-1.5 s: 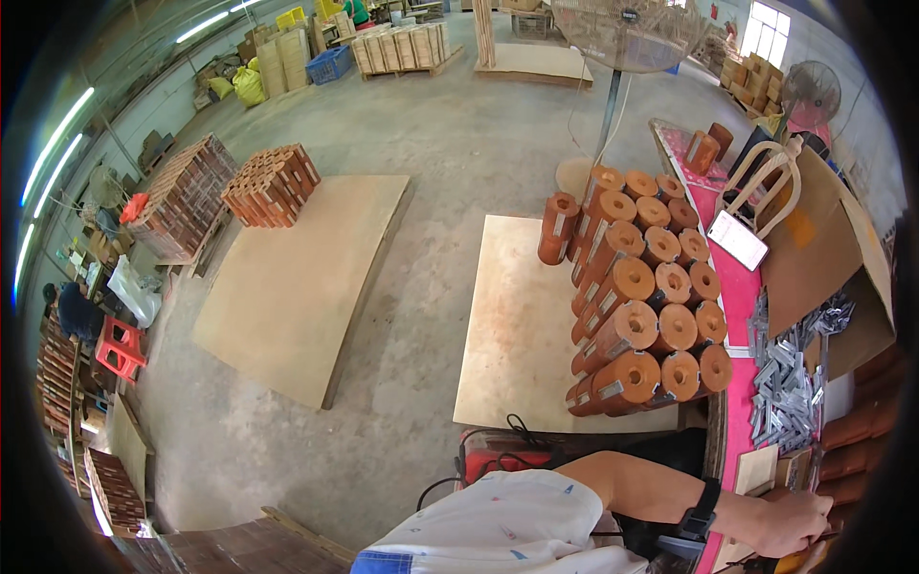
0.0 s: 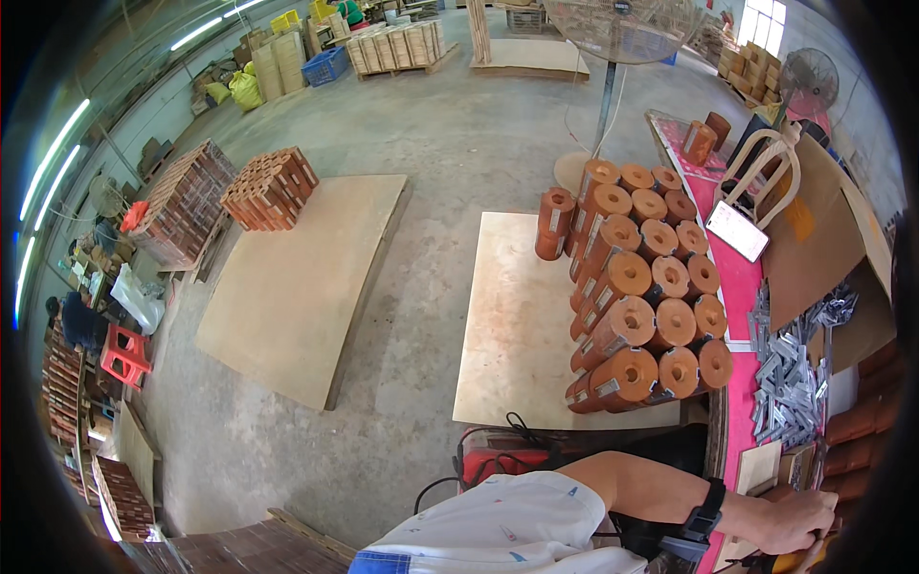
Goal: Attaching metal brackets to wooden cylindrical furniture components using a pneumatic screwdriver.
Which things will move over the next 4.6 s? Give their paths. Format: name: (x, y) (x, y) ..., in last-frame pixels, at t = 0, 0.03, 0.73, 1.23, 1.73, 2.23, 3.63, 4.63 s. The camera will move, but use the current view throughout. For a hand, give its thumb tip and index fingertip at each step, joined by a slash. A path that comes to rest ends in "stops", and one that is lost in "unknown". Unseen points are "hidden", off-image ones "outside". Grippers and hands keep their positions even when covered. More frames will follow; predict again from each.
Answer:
brown wooden cylinder: hidden hidden hidden (773, 500) (771, 512) (773, 518) (775, 521) (781, 512)
silver metal bracket: hidden hidden hidden (782, 501) (780, 506) (776, 511) (771, 509) (765, 507)
left hand: (802, 543)/(810, 536) (802, 543)/(810, 536) (800, 548)/(804, 540) (774, 465)/(782, 461) (771, 500)/(778, 497) (768, 506)/(788, 495) (770, 500)/(778, 497) (737, 525)/(784, 487)
right hand: (829, 443)/(832, 424) (828, 443)/(831, 425) (816, 470)/(818, 454) unknown

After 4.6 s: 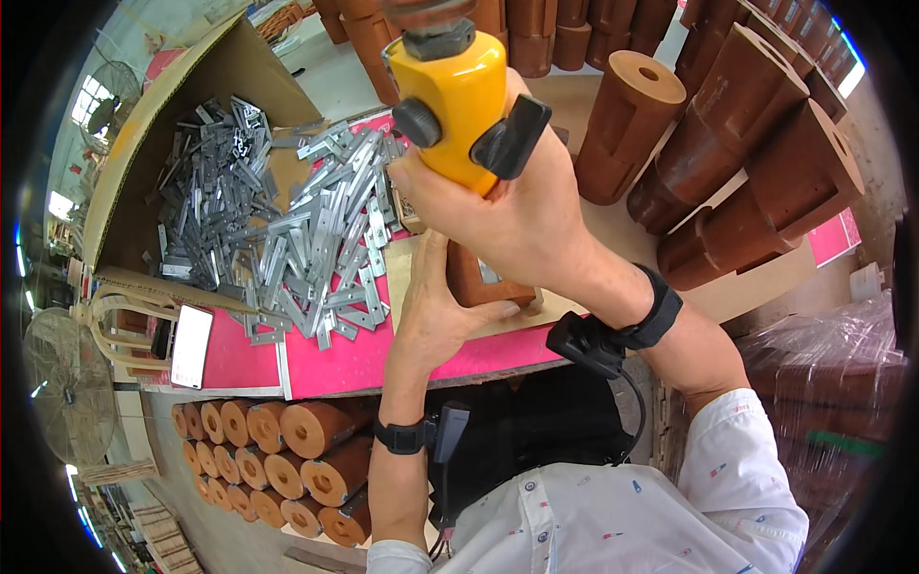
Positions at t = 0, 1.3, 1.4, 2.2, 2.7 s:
yellow pneumatic screwdriver: (452, 112) (612, 149) (609, 149) (602, 167) (604, 165)
brown wooden cylinder: (488, 276) (513, 279) (511, 277) (493, 284) (493, 284)
left hand: (516, 311)/(461, 215) (493, 314)/(466, 214) (492, 315)/(466, 217) (334, 247)/(322, 236) (372, 217)/(358, 222)
right hand: (396, 181)/(427, 85) (554, 176)/(561, 112) (550, 176)/(557, 112) (552, 188)/(553, 131) (543, 188)/(555, 138)

